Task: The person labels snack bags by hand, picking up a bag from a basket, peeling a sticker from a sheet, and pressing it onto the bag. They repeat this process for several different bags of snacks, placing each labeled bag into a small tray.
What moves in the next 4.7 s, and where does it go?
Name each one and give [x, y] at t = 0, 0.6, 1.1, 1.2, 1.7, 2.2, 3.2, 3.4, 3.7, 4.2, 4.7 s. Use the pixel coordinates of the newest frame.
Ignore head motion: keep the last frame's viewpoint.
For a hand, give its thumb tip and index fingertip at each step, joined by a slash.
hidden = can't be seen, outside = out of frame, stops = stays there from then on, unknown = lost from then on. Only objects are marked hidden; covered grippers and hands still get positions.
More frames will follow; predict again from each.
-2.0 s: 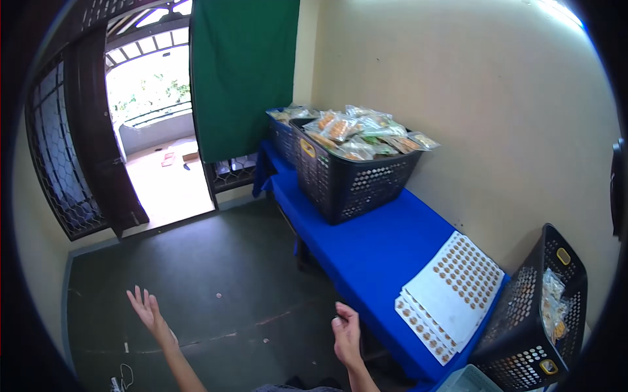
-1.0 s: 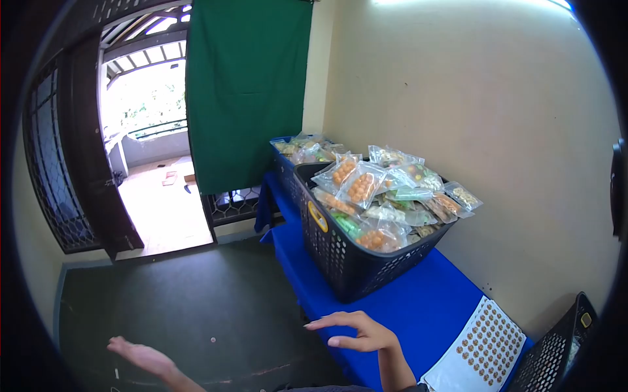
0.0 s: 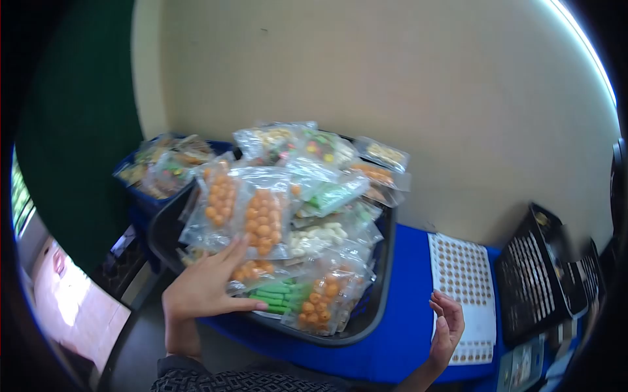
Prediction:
clear zip bag of orange snack balls: [255, 270] [253, 279] [358, 331] [392, 332] [474, 327] [459, 305] [459, 296] [469, 303] [473, 319] [468, 344] [475, 372]
round brown logo sticker: [489, 302] [489, 302] [489, 302] [489, 302] [489, 302] [483, 303] [495, 301] [499, 307] [493, 318] [488, 346] [479, 381]
left hand: [261, 310]/[243, 236] [228, 307]/[235, 279] [360, 355]/[376, 326] [396, 357]/[412, 330] [472, 335]/[475, 324] [460, 314]/[465, 299] [458, 297]/[451, 290] [468, 314]/[465, 298] [469, 334]/[469, 315] [459, 364]/[465, 342] outside/[467, 371]
right hand: [441, 317]/[441, 299] [469, 343]/[470, 335] [478, 314]/[479, 311] [481, 312]/[482, 308] [485, 301]/[487, 298] [485, 299]/[485, 299] [499, 298]/[499, 299] [505, 303]/[511, 299] [498, 318]/[507, 313] [493, 349]/[504, 344] [491, 380]/[508, 374]

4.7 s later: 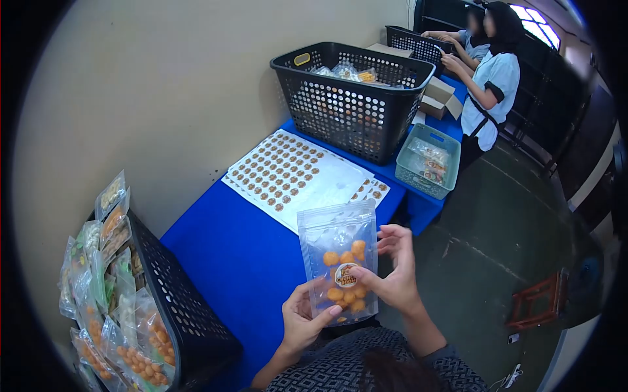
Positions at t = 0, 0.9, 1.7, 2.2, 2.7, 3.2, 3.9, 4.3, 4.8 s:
clear zip bag of orange snack balls: [339, 263] [455, 235] [444, 216] [390, 197] [348, 201] [359, 192] [360, 188] [337, 183] [322, 193]
round brown logo sticker: [346, 275] [459, 245] [449, 221] [395, 198] [354, 201] [363, 191] [365, 189] [342, 183] [328, 197]
left hand: [339, 307]/[323, 277] [452, 248]/[443, 243] [451, 226]/[438, 220] [396, 204]/[384, 202] [353, 205]/[342, 205] [364, 197]/[350, 202] [361, 187]/[363, 202] [337, 192]/[335, 202] [329, 202]/[321, 202]
right hand: [357, 267]/[376, 235] [463, 252]/[454, 236] [451, 219]/[443, 216] [398, 196]/[387, 193] [358, 199]/[348, 203] [362, 187]/[368, 193] [361, 183]/[368, 192] [343, 186]/[344, 194] [331, 185]/[324, 188]

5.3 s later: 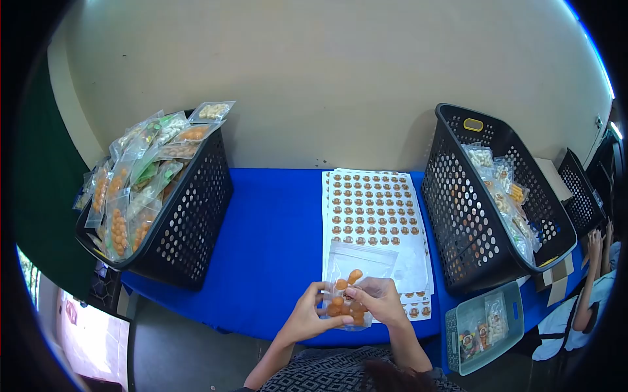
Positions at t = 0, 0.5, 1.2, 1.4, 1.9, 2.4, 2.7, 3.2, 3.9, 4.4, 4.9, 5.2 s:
clear zip bag of orange snack balls: [355, 284] [361, 314] [375, 303] [365, 296] [338, 288] [346, 293] [367, 292] [396, 351] outside outside outside [507, 370]
round brown logo sticker: [350, 294] [362, 324] hidden hidden hidden hidden hidden hidden hidden hidden hidden [507, 376]
left hand: [343, 308]/[335, 289] [349, 294]/[350, 293] [378, 304]/[372, 300] [362, 296]/[358, 290] [321, 276]/[323, 272] [325, 281]/[319, 265] [349, 311]/[354, 287] [394, 348]/[396, 345] outside unknown
right hand: [348, 293]/[346, 293] [360, 325]/[354, 316] [376, 297]/[373, 295] [371, 290]/[373, 287] [355, 292]/[349, 285] [353, 299]/[354, 293] [342, 319]/[349, 299] [403, 354]/[405, 345] outside outside outside/[504, 391] [517, 371]/[519, 371]

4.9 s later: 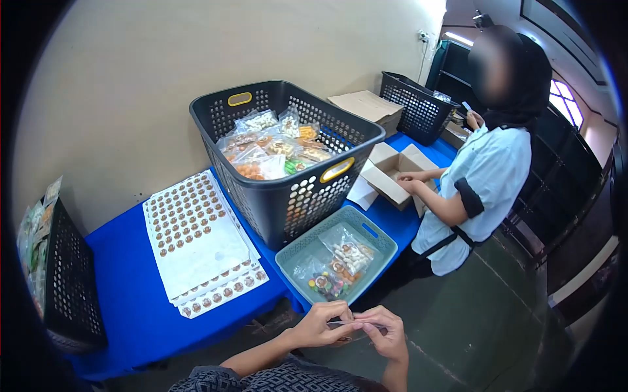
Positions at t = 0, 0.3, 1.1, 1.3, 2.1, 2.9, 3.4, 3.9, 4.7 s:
clear zip bag of orange snack balls: [345, 327] [338, 294] [330, 269] [335, 284] [329, 265] [327, 260] [336, 266] [336, 274] [340, 270]
round brown logo sticker: hidden [343, 300] hidden hidden hidden [332, 271] [336, 274] [338, 284] [339, 281]
left hand: [357, 326]/[347, 326] [335, 284]/[337, 282] [328, 275]/[326, 268] [337, 286]/[331, 288] [362, 287]/[315, 266] [332, 284]/[324, 276] [334, 280]/[330, 273] [334, 282]/[330, 282] [323, 274]/[320, 273]
right hand: [361, 327]/[361, 318] [362, 289]/[366, 288] [335, 267]/[329, 243] [341, 283]/[332, 280] [349, 289]/[340, 279] [340, 255]/[338, 256] [337, 274]/[336, 276] [338, 275]/[333, 272] [333, 281]/[328, 275]

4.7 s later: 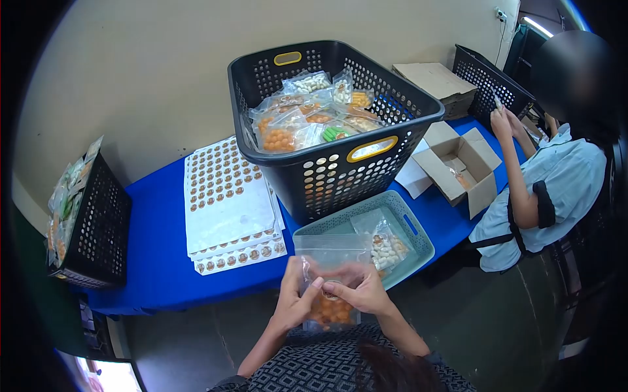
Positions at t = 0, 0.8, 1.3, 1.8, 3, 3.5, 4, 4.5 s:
clear zip bag of orange snack balls: [334, 281] [349, 257] [379, 265] [493, 259] [339, 271] stops
round brown logo sticker: [333, 290] [358, 265] [387, 264] hidden hidden hidden hidden hidden
left hand: [313, 278]/[315, 273] [354, 270]/[347, 265] [314, 273]/[309, 266] [267, 296]/[262, 290] [164, 381]/[147, 366] unknown
right hand: [325, 288]/[325, 279] [361, 283]/[359, 265] [407, 270]/[401, 264] [435, 278]/[427, 276] [314, 280]/[330, 256] [166, 334]/[159, 305] [98, 296]/[99, 282] [69, 251]/[69, 241]

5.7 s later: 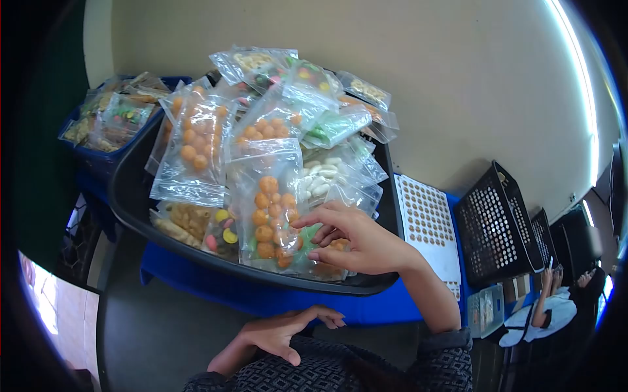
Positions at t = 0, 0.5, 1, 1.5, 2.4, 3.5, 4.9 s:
clear zip bag of orange snack balls: [271, 208] [409, 170] [432, 267] [429, 253] [420, 230] [436, 244] [433, 303]
round brown logo sticker: [442, 243] [442, 243] [442, 243] [442, 243] [442, 244] [471, 239] [453, 308]
left hand: [296, 367]/[339, 312] [280, 361]/[341, 305] [425, 317]/[409, 275] [454, 277]/[446, 261] [448, 244]/[437, 232] [459, 262]/[448, 239] [444, 318]/[442, 297]
right hand: [317, 251]/[299, 225] [436, 235]/[440, 216] [461, 304]/[469, 293] [464, 257]/[463, 255] [445, 242]/[446, 242] [475, 237]/[479, 235] [459, 309]/[468, 303]

